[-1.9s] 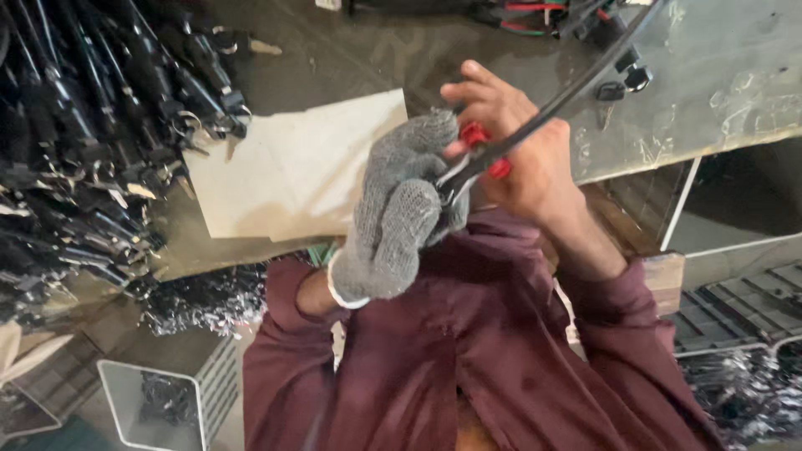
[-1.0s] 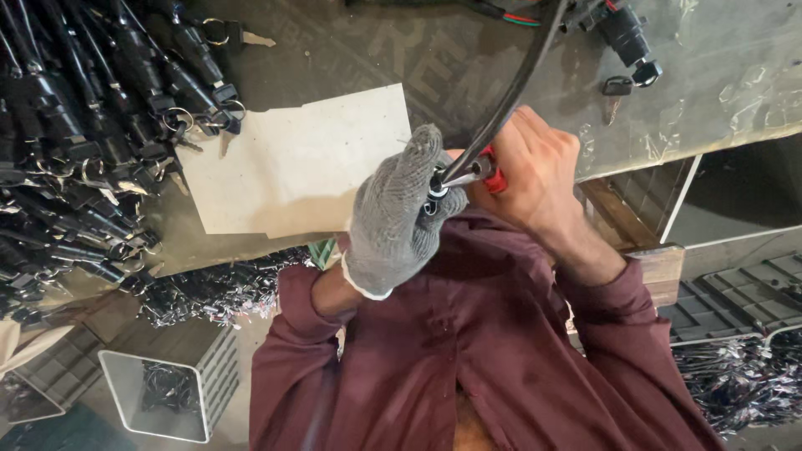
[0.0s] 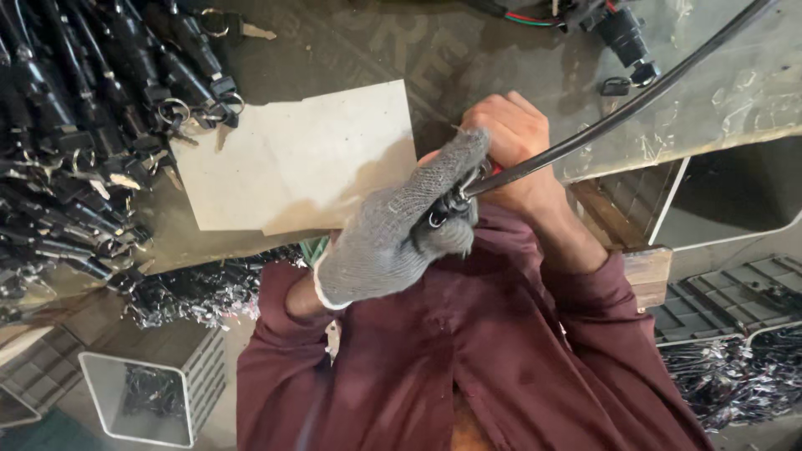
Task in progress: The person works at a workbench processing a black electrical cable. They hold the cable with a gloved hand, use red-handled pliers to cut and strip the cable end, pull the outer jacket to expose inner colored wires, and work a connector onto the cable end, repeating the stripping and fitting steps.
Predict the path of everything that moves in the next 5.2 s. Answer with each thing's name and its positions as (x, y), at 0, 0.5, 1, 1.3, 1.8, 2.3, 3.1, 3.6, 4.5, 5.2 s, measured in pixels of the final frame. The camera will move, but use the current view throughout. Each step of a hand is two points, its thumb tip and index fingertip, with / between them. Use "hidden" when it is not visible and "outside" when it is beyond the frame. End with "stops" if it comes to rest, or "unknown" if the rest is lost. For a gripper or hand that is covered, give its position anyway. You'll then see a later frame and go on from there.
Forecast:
red-handled needle-nose pliers: (486, 169) (506, 89) stops
black ignition switch with cable: hidden hidden hidden (695, 71) (415, 185) (420, 152) (448, 175) (407, 169) (383, 200) (430, 114)
left hand: (456, 219)/(459, 149) (208, 138)/(85, 81) (482, 138)/(460, 57) (489, 136)/(497, 89) (392, 151)/(399, 107) (434, 194)/(429, 120) (448, 181)/(482, 168) (446, 176)/(444, 144) (470, 185)/(462, 165) (478, 187)/(478, 145)
right hand: (449, 159)/(470, 138) (475, 81)/(501, 33) outside/(707, 3) (671, 117)/(607, 119) (431, 194)/(443, 185) (441, 187)/(464, 148) outside (456, 150)/(496, 105) (473, 167)/(476, 126) (470, 173)/(460, 160)

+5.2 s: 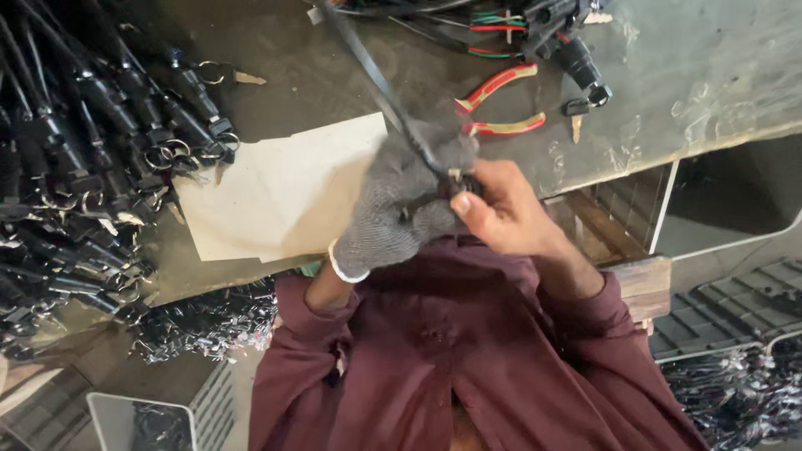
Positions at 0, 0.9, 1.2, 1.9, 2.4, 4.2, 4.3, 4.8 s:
red-handled needle-nose pliers: (479, 114) (479, 114) (510, 117) (449, 170) (454, 182) (433, 124) stops
black ignition switch with cable: (414, 140) (366, 110) (439, 120) (462, 159) (453, 149) hidden hidden hidden
black ignition switch with cable: hidden hidden hidden hidden hidden hidden (558, 63) (394, 276)
left hand: (462, 206)/(459, 166) (386, 162)/(396, 124) (415, 173)/(423, 151) (425, 231)/(404, 150) (422, 206)/(394, 158) (456, 161)/(402, 85) (491, 195)/(440, 103) (388, 199)/(391, 162)
right hand: (457, 193)/(448, 182) (434, 190)/(468, 104) (492, 149)/(515, 107) (417, 175)/(453, 149) (449, 184)/(458, 157) unknown

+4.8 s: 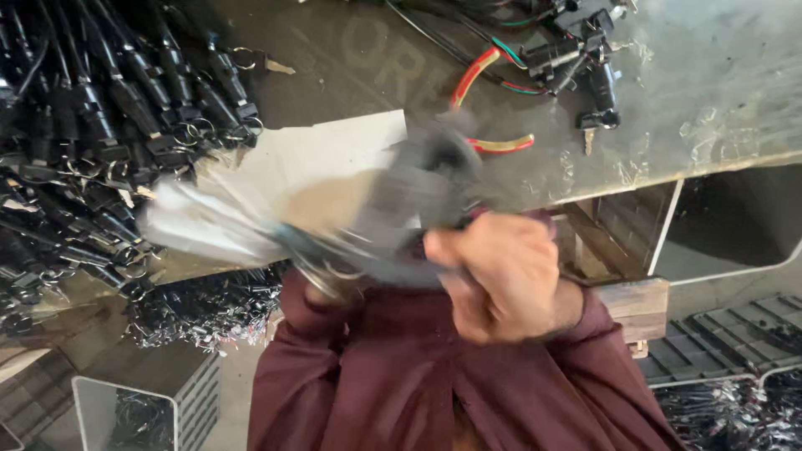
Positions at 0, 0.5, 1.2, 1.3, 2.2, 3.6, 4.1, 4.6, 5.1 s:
red-handled needle-nose pliers: (477, 119) (477, 119) (477, 119) (477, 119) (477, 119) (471, 136) (454, 159) (457, 167) (459, 185)
black ignition switch with cable: (401, 269) (483, 185) (398, 133) (384, 167) (434, 123) (416, 134) (472, 157) (471, 161) (468, 153)
left hand: (400, 195)/(406, 160) (471, 225)/(476, 203) (403, 176)/(421, 147) (419, 183)/(415, 154) (449, 202)/(416, 130) (400, 178)/(412, 161) (398, 215)/(399, 165) (422, 238)/(408, 162) (428, 204)/(404, 161)
right hand: (430, 271)/(434, 251) (528, 220)/(497, 195) (455, 171)/(443, 151) (452, 188)/(446, 164) (462, 172)/(449, 156) (465, 162)/(492, 108) (419, 173)/(451, 143) (422, 175)/(467, 159) (442, 178)/(470, 169)

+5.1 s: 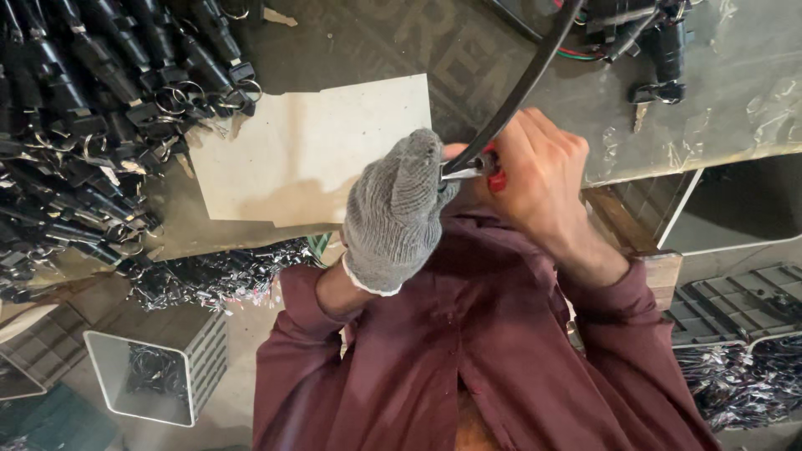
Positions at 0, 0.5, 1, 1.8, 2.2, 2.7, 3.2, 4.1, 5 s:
red-handled needle-nose pliers: (487, 167) (474, 176) (479, 172) (492, 103) stops
black ignition switch with cable: (495, 125) (488, 119) (514, 158) hidden hidden hidden hidden hidden hidden
black ignition switch with cable: hidden hidden hidden hidden (635, 71) (515, 139) (424, 213) (586, 249) (385, 161)
left hand: (445, 180)/(424, 135) (445, 190)/(426, 133) (444, 208)/(440, 139) (442, 113)/(399, 37) (538, 187)/(524, 115) (463, 189)/(469, 165) (367, 138)/(376, 108) (570, 264)/(587, 245) (431, 166)/(416, 138)
right hand: (461, 149)/(493, 141) (457, 171)/(477, 146) (446, 166)/(467, 136) outside (717, 56)/(643, 60) (563, 191)/(523, 188) (428, 231)/(452, 222) outside/(796, 320) (448, 164)/(475, 99)

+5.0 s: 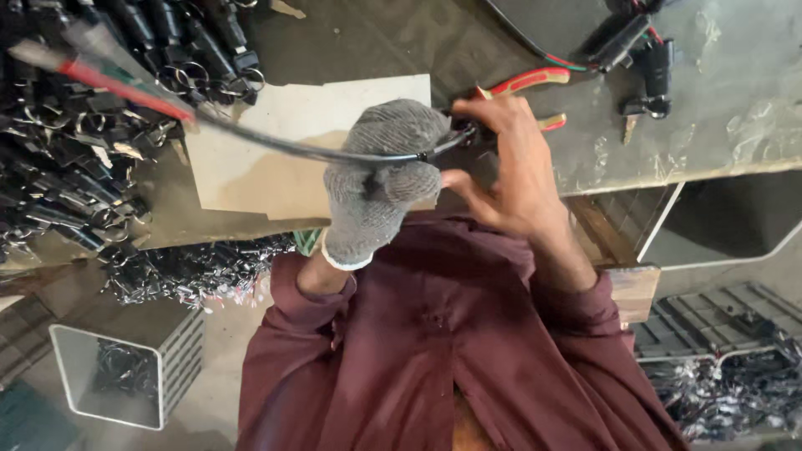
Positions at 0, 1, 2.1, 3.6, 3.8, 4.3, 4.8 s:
red-handled needle-nose pliers: (494, 95) (494, 95) (494, 95) (494, 150) (486, 164) (480, 165) (488, 170)
black ignition switch with cable: (382, 159) (371, 166) (444, 127) (501, 148) (506, 158) (467, 142) (495, 157)
left hand: (427, 166)/(414, 138) (450, 184)/(433, 151) (457, 172)/(449, 124) (427, 192)/(450, 146) (430, 205)/(446, 153) (462, 216)/(430, 129) (464, 210)/(436, 139)
right hand: (443, 166)/(474, 104) (448, 177)/(455, 135) (458, 170)/(439, 161) (463, 171)/(475, 141) (443, 155)/(484, 139) (457, 158)/(468, 135) (446, 159)/(480, 145)

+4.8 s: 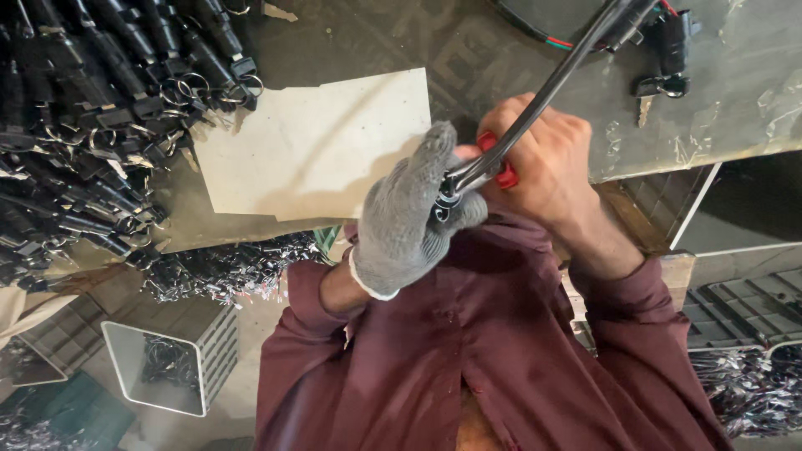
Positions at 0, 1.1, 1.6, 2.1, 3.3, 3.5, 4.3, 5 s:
red-handled needle-nose pliers: (493, 163) (482, 176) (476, 123) (494, 110) stops
black ignition switch with cable: (501, 148) (524, 172) (378, 148) hidden hidden hidden hidden hidden
black ignition switch with cable: hidden hidden hidden hidden (545, 236) (590, 264) (388, 167) (391, 150)
left hand: (473, 204)/(439, 133) (459, 225)/(473, 147) (377, 167)/(340, 98) (444, 128)/(412, 53) (492, 218)/(498, 213) (547, 271)/(571, 258) (442, 175)/(401, 106) (454, 160)/(444, 135)
right hand: (453, 153)/(487, 137) (447, 162)/(484, 147) (466, 153)/(485, 95) outside/(542, 3) (562, 216)/(581, 156) (775, 282)/(733, 259) (468, 159)/(481, 104) (472, 162)/(458, 124)

